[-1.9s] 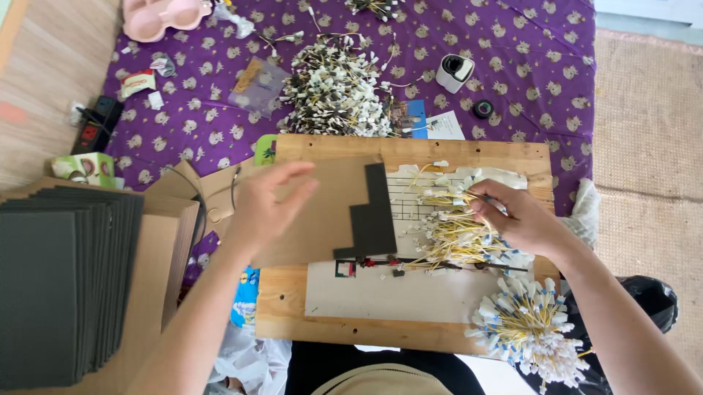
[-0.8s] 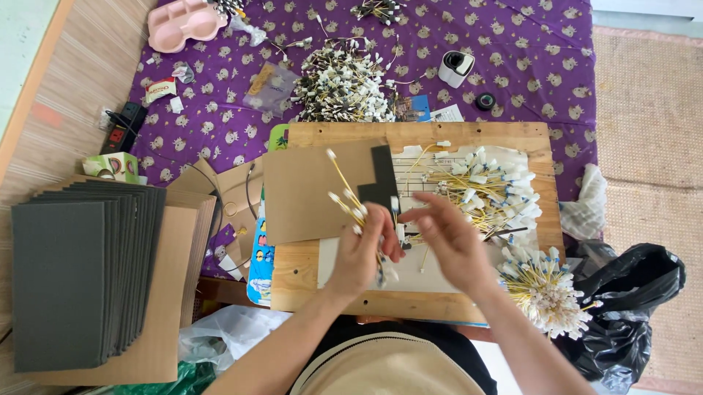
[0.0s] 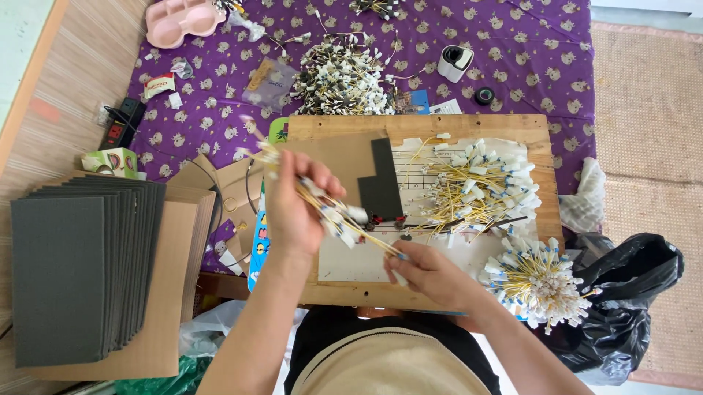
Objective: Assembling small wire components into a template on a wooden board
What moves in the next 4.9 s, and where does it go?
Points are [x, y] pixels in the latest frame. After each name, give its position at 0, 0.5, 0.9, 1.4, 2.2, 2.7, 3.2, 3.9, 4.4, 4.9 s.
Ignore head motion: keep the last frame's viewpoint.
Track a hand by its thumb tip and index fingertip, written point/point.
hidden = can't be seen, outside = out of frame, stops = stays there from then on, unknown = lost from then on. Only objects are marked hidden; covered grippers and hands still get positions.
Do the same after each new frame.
small bundle of yellow wires with white connectors: [308, 195] [360, 215] [400, 227] [412, 264] [442, 267] [424, 277] [438, 240] [438, 209] [420, 213] [432, 213]
left hand: [280, 153]/[303, 171] [377, 197]/[385, 228] [441, 233]/[444, 249] [426, 271]/[424, 286] [417, 210]/[420, 203] [438, 256]/[425, 252] [398, 215]/[399, 206] [380, 202]/[379, 202] [367, 220]/[366, 223] [355, 229]/[349, 222]
right hand: [389, 258]/[384, 269] [387, 256]/[379, 242] [421, 222]/[395, 228] [405, 261]/[386, 226] [419, 261]/[405, 252] [402, 273]/[393, 273] [426, 238]/[410, 256] [419, 205]/[419, 205] [403, 218]/[410, 220] [409, 221]/[416, 222]

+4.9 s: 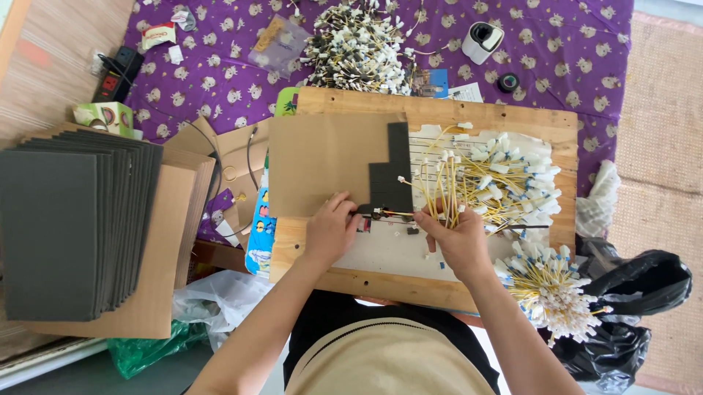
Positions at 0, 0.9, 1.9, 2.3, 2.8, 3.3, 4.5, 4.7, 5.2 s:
small bundle of yellow wires with white connectors: [444, 211] [443, 210] [444, 214] [442, 214] [460, 218] [459, 217] [452, 221] [445, 224] [449, 226]
small black foam strip: [364, 208] [364, 211] [396, 224] [395, 225] [402, 213] [406, 226] [405, 227] [400, 232] [418, 230]
left hand: [359, 216]/[354, 208] [370, 208]/[348, 210] [400, 225]/[393, 232] [402, 217]/[391, 231] [369, 191]/[410, 209] [413, 241]/[405, 191] [409, 253]/[391, 194] [407, 247]/[404, 222] [392, 227]/[398, 235]
right hand: [419, 217]/[426, 218] [420, 219]/[425, 219] [421, 221]/[423, 222] [422, 224]/[426, 224] [425, 230]/[431, 230] [427, 228]/[433, 227] [425, 224]/[425, 231] [417, 231]/[419, 237] [432, 219]/[422, 220]

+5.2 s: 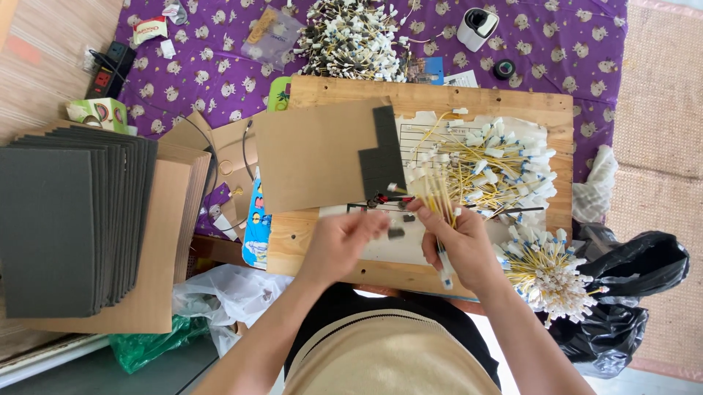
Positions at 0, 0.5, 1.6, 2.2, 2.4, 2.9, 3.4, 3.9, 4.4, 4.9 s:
small bundle of yellow wires with white connectors: [440, 214] [430, 202] [425, 203] [433, 206] [432, 204] [430, 207] [426, 208] [440, 203] [444, 209] [443, 211]
small black foam strip: [409, 218] [388, 220] [395, 220] [394, 224] [393, 225] [396, 226] [394, 229] [405, 242] [409, 248] [416, 258]
small black foam strip: [368, 154] [368, 154] [368, 154] [369, 147] [351, 146] [389, 216] [389, 214] [396, 213] [403, 225] [405, 214]
left hand: [383, 217]/[390, 225] [372, 192]/[369, 196] [373, 166]/[358, 143] [386, 164]/[359, 152] [359, 165]/[341, 159] [394, 212]/[391, 219] [394, 211]/[389, 229] [385, 217]/[388, 232] [400, 224]/[409, 202] [375, 190]/[390, 175]
right hand: [424, 207]/[414, 209] [408, 204]/[408, 206] [410, 211]/[413, 203] [411, 212]/[413, 201] [409, 213]/[412, 200] [409, 214]/[409, 200] [408, 214]/[410, 215] [416, 204]/[414, 207] [416, 212]/[413, 217] [414, 219]/[413, 225]

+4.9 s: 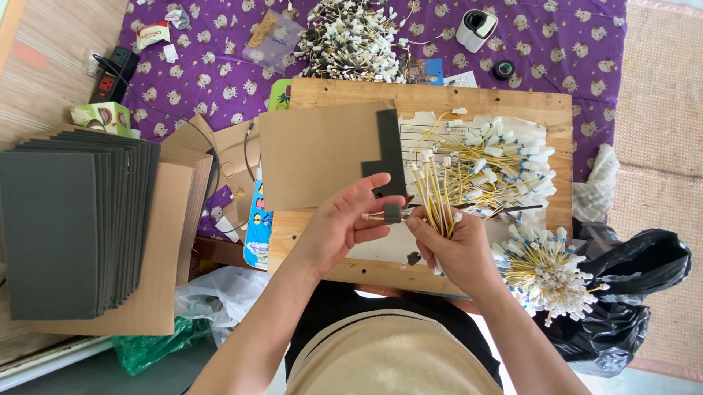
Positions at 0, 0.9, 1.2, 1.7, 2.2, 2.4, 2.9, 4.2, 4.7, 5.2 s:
small bundle of yellow wires with white connectors: [439, 212] [431, 222] [444, 198] [425, 196] [429, 195] [430, 195] [425, 197] [449, 198] [446, 200] [437, 209]
small black foam strip: [413, 258] [406, 281] [404, 235] [409, 240] [412, 242] [413, 241] [410, 242] [409, 241] [416, 256] [400, 260]
small black foam strip: [392, 213] [415, 270] [415, 229] [416, 233] [418, 236] [420, 235] [417, 234] [420, 234] [426, 248] [410, 252]
small black foam strip: [371, 166] [371, 166] [371, 166] [371, 166] [368, 158] [366, 154] [387, 213] [403, 203] [404, 210] [399, 224]
left hand: [372, 191]/[387, 176] [397, 204]/[397, 204] [392, 193]/[388, 201] [376, 170]/[365, 157] [385, 175]/[362, 171] [385, 171]/[358, 161] [392, 215]/[383, 225] [409, 211]/[395, 179] [405, 231]/[406, 180] [407, 225]/[415, 216]
right hand: [411, 220]/[410, 225] [403, 221]/[408, 254] [409, 197]/[414, 198] [402, 204]/[404, 200] [406, 208]/[406, 201] [407, 209]/[406, 201] [403, 211]/[400, 203] [417, 213]/[419, 209] [416, 215]/[418, 219] [412, 220]/[406, 226]

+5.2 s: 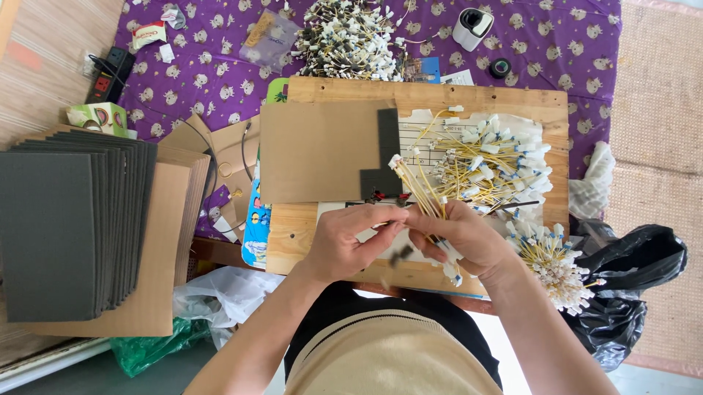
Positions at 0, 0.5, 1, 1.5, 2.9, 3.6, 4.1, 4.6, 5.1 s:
small bundle of yellow wires with white connectors: [432, 208] [434, 209] [417, 195] [418, 195] [418, 197] [427, 205] [431, 208] [429, 211] [420, 209]
small black foam strip: [395, 260] [402, 250] [408, 240] [416, 239] hidden hidden hidden hidden hidden
small black foam strip: [405, 251] [405, 245] [391, 234] [396, 235] [397, 233] [399, 248] [401, 253] [402, 262] [409, 259]
small black foam strip: [370, 173] [370, 173] [370, 173] [375, 177] [386, 207] [394, 215] [392, 209] [388, 222] hidden
left hand: [401, 225]/[409, 215] [383, 188]/[382, 193] [369, 186]/[369, 198] [383, 182]/[368, 178] [385, 211]/[379, 231] [386, 202]/[401, 204] [389, 213]/[383, 185] [395, 231]/[402, 198] [377, 235]/[387, 220]
right hand: [407, 220]/[401, 226] [409, 209]/[402, 212] [395, 208]/[394, 201] [403, 210]/[398, 198] [406, 210]/[401, 203] [409, 216]/[406, 216] [409, 219]/[409, 220] [407, 222]/[406, 226] [406, 217]/[400, 209]

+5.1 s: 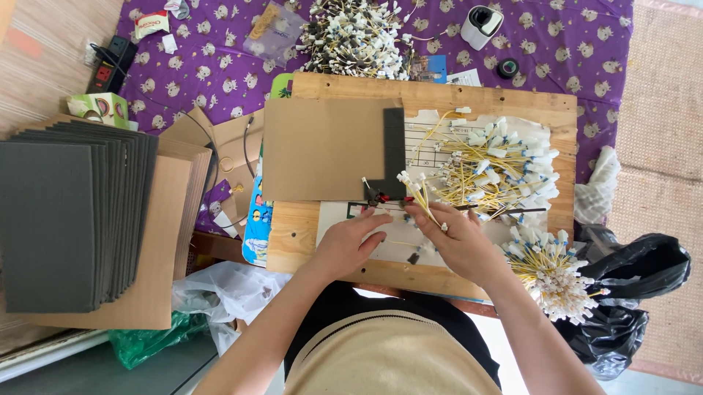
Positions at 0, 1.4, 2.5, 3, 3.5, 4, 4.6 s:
small bundle of yellow wires with white connectors: [426, 208] [426, 191] [426, 189] [411, 186] [429, 192] stops
small black foam strip: [413, 258] [427, 259] [430, 260] [427, 261] stops
small black foam strip: [376, 184] [376, 184] [374, 179] [353, 158] [394, 207] stops
left hand: [381, 233]/[391, 218] [374, 189]/[362, 186] [389, 183]/[362, 175] [371, 167]/[345, 164] [402, 215]/[391, 222] [402, 209]/[393, 223] [401, 197]/[392, 221]
right hand: [412, 216]/[406, 207] [405, 197]/[401, 189] [404, 202]/[402, 192] [400, 203]/[395, 200] [409, 196]/[410, 194] [407, 198]/[409, 193] [404, 207]/[406, 194]

